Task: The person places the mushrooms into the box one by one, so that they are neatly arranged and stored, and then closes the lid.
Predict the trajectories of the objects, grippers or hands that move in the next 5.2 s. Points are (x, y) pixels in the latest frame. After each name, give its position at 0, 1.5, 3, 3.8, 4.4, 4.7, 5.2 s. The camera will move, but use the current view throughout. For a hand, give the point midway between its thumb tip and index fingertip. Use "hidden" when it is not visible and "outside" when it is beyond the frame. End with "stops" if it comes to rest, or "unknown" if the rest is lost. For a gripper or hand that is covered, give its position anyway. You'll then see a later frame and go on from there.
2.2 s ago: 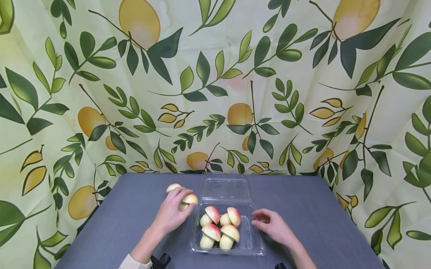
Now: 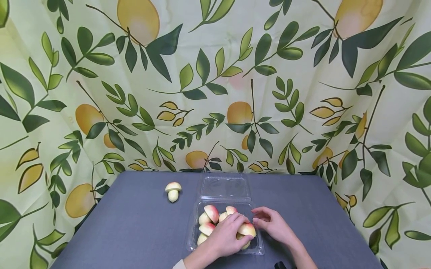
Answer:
left hand: (253, 233) (226, 216) (180, 186) (178, 185) (175, 188) (176, 189) (182, 190)

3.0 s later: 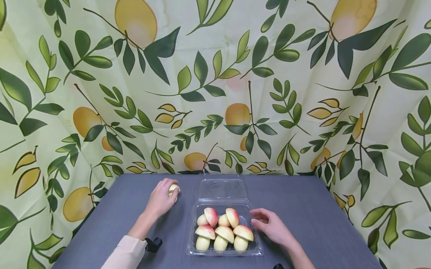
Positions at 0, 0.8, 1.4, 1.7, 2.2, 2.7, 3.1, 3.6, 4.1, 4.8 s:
cream toy mushroom with pink-tinged cap: (174, 191) (174, 193) (171, 194) (173, 194) (177, 195) (181, 196) (189, 197) (200, 199) (212, 203) (228, 210)
left hand: (179, 188) (177, 187) (174, 190) (175, 191) (180, 192) (186, 193) (193, 194) (206, 197) (218, 202) (235, 209)

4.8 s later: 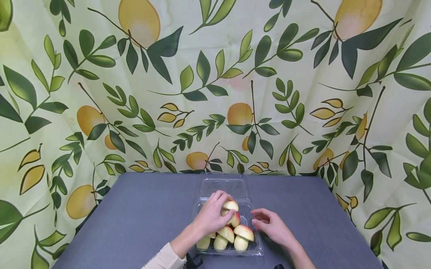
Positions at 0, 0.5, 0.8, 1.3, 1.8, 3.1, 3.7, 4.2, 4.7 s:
cream toy mushroom with pink-tinged cap: (230, 209) (237, 211) (241, 212) stops
cream toy mushroom with pink-tinged cap: (233, 220) hidden hidden hidden hidden (228, 217) (225, 217) stops
left hand: (236, 209) (244, 211) (248, 210) (249, 209) (249, 212) (235, 218) (228, 213) (211, 201) (197, 195)
right hand: (254, 220) (254, 220) (254, 220) (254, 220) (254, 220) (259, 218) (257, 208) (256, 200) (256, 195)

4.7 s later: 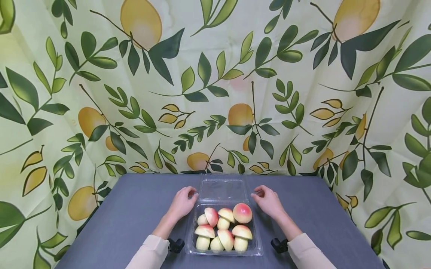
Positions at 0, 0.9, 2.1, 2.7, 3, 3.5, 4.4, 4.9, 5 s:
left hand: (198, 196) (198, 197) (197, 181) (192, 184) (192, 193) (195, 210) (197, 214) stops
right hand: (257, 195) (253, 197) (257, 182) (260, 186) (261, 196) (257, 210) (257, 213) (260, 223) (260, 226)

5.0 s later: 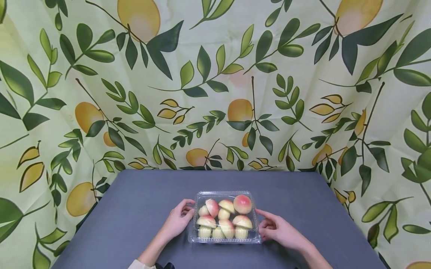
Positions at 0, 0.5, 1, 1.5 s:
left hand: (196, 209) (196, 210) (197, 224) (200, 221)

